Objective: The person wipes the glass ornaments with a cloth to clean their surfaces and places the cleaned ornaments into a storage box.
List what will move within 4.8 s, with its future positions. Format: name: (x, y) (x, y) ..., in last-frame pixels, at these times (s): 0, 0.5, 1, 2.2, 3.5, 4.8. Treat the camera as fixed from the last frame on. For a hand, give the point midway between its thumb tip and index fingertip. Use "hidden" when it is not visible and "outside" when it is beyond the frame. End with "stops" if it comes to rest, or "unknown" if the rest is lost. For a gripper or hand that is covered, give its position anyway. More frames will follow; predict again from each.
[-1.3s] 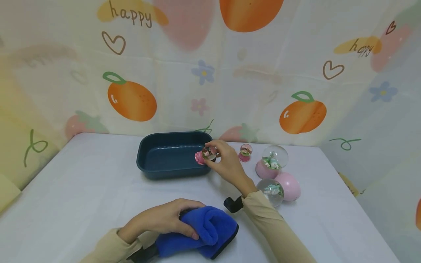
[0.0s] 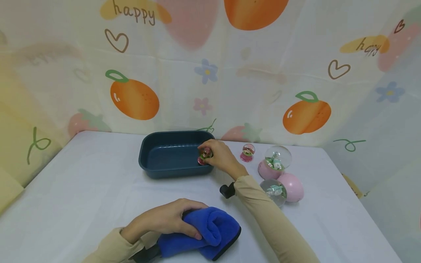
large snow globe with light pink base: (282, 191) (282, 191) (282, 191) (282, 191) (281, 192) (271, 192)
right hand: (197, 155) (197, 155) (199, 154) (229, 175) (271, 182) (261, 195)

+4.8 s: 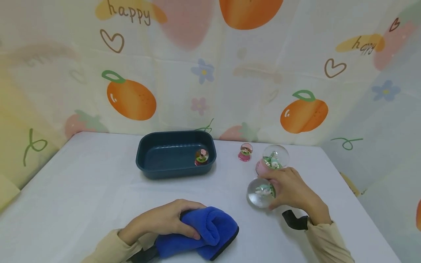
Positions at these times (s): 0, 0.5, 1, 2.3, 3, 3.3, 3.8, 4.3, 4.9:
blue cloth: (201, 232) (202, 232) (201, 232) (185, 177) (195, 202) (194, 207) (190, 198) (194, 201) (189, 189)
large snow globe with light pink base: (268, 191) (250, 193) (248, 192) (222, 198) (214, 208) (213, 211) (214, 211) (217, 207) (216, 203)
left hand: (204, 226) (204, 225) (204, 225) (179, 171) (200, 192) (199, 191) (194, 184) (200, 192) (188, 180)
right hand: (259, 194) (241, 194) (243, 194) (217, 201) (205, 208) (204, 210) (207, 212) (208, 210) (209, 207)

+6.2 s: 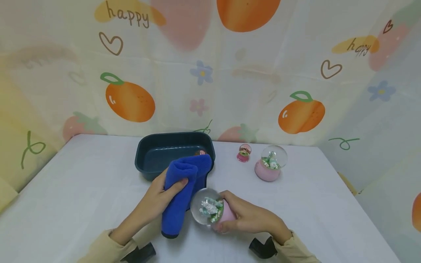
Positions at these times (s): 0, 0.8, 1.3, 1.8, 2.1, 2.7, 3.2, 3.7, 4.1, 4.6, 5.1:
blue cloth: (184, 187) (188, 197) (193, 203) (190, 201) (191, 200) (202, 205) (193, 205) (194, 202) (191, 200) (190, 203) (191, 194)
large snow globe with light pink base: (213, 209) (212, 211) (216, 209) (216, 210) (216, 210) (216, 212) (215, 211) (216, 210) (216, 209) (214, 211) (218, 196)
left hand: (184, 174) (193, 184) (197, 192) (195, 188) (197, 190) (204, 198) (199, 192) (199, 192) (197, 192) (197, 191) (192, 183)
right hand: (211, 211) (209, 214) (211, 212) (211, 213) (210, 213) (209, 207) (208, 212) (210, 211) (213, 214) (208, 216) (213, 197)

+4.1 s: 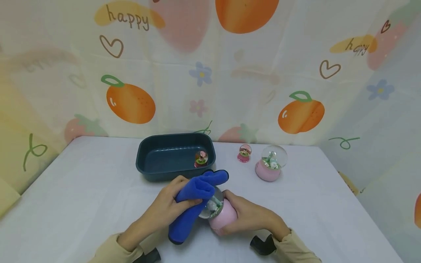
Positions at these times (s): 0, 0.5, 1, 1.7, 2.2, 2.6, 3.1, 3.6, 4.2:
blue cloth: (192, 200) (191, 203) (192, 195) (188, 193) (195, 197) (188, 194) (187, 196) (185, 195) (192, 189)
large snow globe with light pink base: (217, 210) (215, 211) (218, 196) (218, 198) (219, 198) (217, 200) (217, 200) (218, 199) (224, 186)
left hand: (198, 192) (197, 192) (192, 184) (190, 181) (197, 187) (191, 180) (189, 181) (189, 180) (194, 181)
right hand: (214, 214) (209, 216) (214, 197) (213, 198) (217, 196) (215, 199) (214, 198) (216, 197) (221, 187)

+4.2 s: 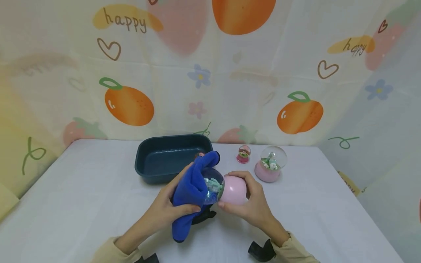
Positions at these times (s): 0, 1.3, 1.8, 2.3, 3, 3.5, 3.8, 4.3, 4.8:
blue cloth: (191, 191) (192, 191) (198, 191) (195, 192) (193, 200) (197, 202) (197, 203) (194, 205) (191, 207)
large snow globe with light pink base: (223, 188) (222, 188) (223, 189) (223, 190) (216, 200) (215, 204) (214, 205) (213, 207) (214, 208)
left hand: (193, 183) (192, 183) (197, 188) (195, 185) (197, 190) (202, 195) (203, 197) (200, 195) (197, 194)
right hand: (220, 188) (220, 188) (222, 188) (221, 189) (213, 199) (211, 202) (210, 204) (211, 206) (210, 207)

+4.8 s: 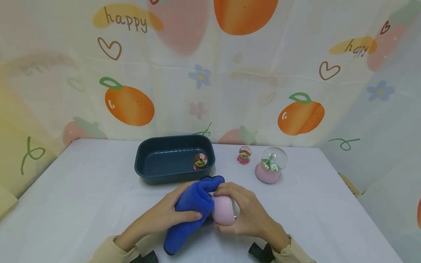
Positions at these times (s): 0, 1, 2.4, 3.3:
blue cloth: (191, 208) (187, 205) (186, 204) (182, 204)
left hand: (197, 195) (192, 189) (193, 188) (190, 188)
right hand: (211, 209) (211, 211) (214, 193) (214, 201)

